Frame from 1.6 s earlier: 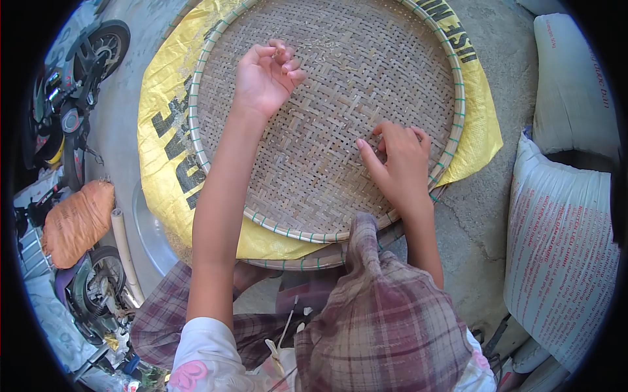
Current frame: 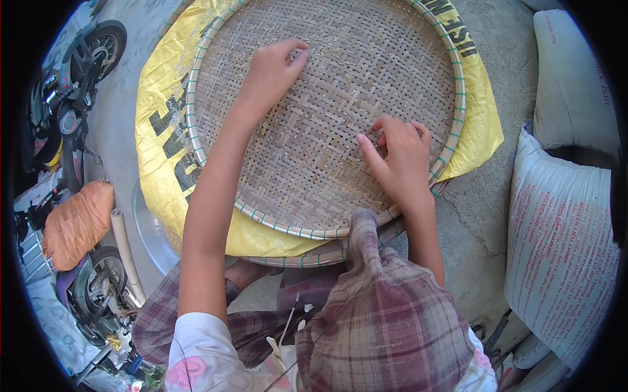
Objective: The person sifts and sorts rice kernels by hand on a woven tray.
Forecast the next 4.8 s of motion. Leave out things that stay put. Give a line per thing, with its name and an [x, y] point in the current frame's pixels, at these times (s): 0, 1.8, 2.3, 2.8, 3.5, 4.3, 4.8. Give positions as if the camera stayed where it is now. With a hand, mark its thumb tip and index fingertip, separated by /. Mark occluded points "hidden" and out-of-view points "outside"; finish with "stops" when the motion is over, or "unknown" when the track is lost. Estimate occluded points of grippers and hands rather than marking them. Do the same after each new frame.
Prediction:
left hand: [308, 54]/[304, 45] [265, 36]/[266, 42] [279, 59]/[281, 58] [293, 64]/[290, 60] [293, 71]/[291, 63] [316, 54]/[313, 49] [287, 40]/[290, 47]

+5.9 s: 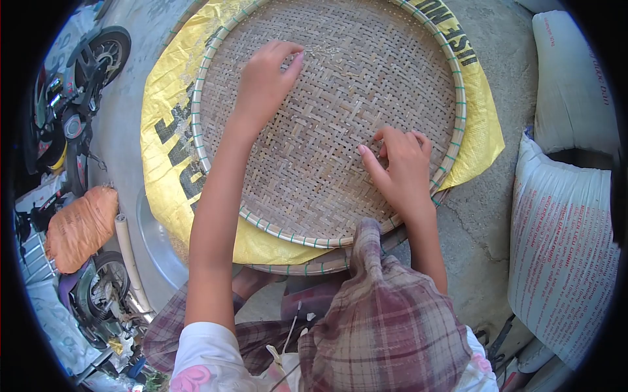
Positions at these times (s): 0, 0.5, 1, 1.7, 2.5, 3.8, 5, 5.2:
left hand: [299, 58]/[297, 50] [315, 51]/[314, 44] [277, 26]/[280, 30] [315, 46]/[308, 44] [320, 50]/[314, 45] [337, 65]/[336, 59] [299, 41]/[300, 47] [299, 47]/[302, 49]

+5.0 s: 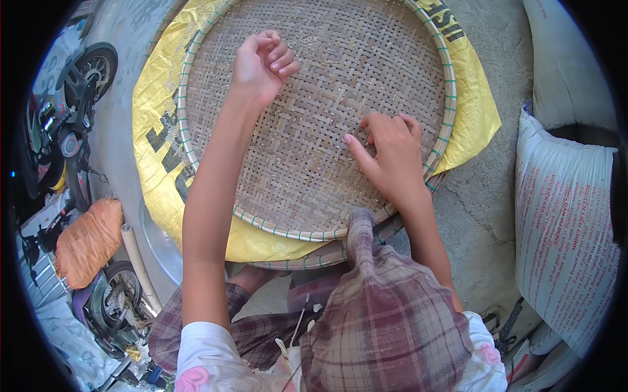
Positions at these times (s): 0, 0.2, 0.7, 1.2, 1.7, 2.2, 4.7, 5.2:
left hand: [270, 36]/[271, 41] [273, 41]/[276, 43] [317, 55]/[312, 46] [136, 173]/[135, 183] [150, 201]/[135, 200] [317, 55]/[312, 49] [314, 71]/[311, 66] [324, 75]/[321, 67]

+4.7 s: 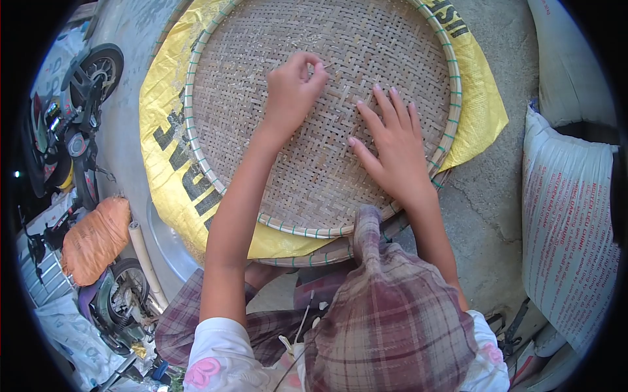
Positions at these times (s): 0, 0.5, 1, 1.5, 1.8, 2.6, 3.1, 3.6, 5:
left hand: [319, 68]/[316, 64] [328, 72]/[326, 64] [281, 63]/[283, 85] [339, 78]/[332, 73] [299, 76]/[299, 78] [161, 209]/[146, 206] [210, 150]/[187, 138] [213, 157]/[193, 141] [194, 99]/[197, 98]

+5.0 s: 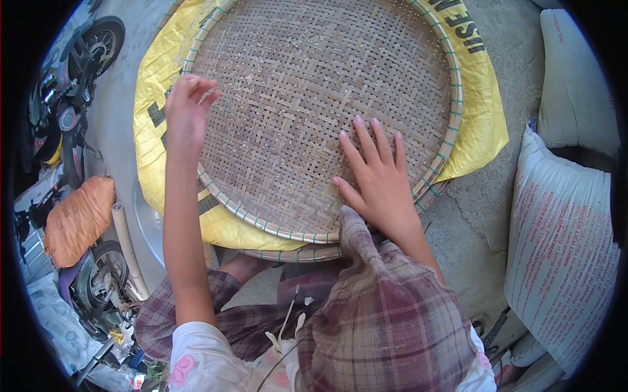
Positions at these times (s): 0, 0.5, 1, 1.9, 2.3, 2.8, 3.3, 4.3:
round woven bamboo sieve tray: [322, 104] [322, 104] [322, 104] [322, 104] [322, 104] [315, 106] [299, 101] [300, 105]
left hand: [195, 79]/[199, 78] [137, 227]/[147, 227] [172, 219]/[172, 229] [181, 214]/[182, 212] [147, 210]/[143, 216] [198, 158]/[191, 155] [182, 163]/[177, 161] [290, 47]/[288, 42]

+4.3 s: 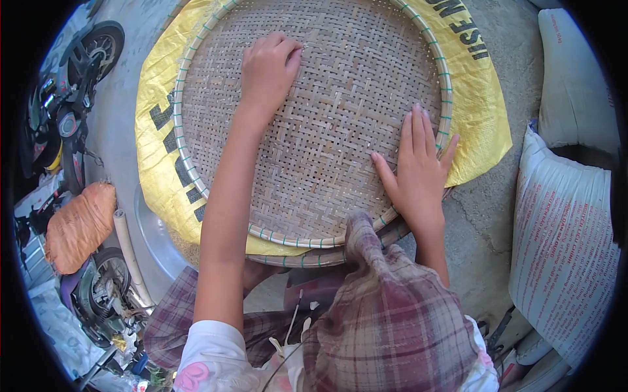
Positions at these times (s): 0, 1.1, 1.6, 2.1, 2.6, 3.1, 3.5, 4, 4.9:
small rice kernel: hidden hidden hidden [332, 91] [362, 127] [371, 145] [377, 149] [365, 152] [359, 147]
left hand: [299, 52]/[297, 47] [301, 50]/[295, 47] [268, 71]/[273, 67] [315, 95]/[328, 94] [353, 125]/[358, 127] [366, 146]/[366, 145] [372, 156]/[367, 150] [358, 158]/[353, 149] [353, 156]/[347, 149]

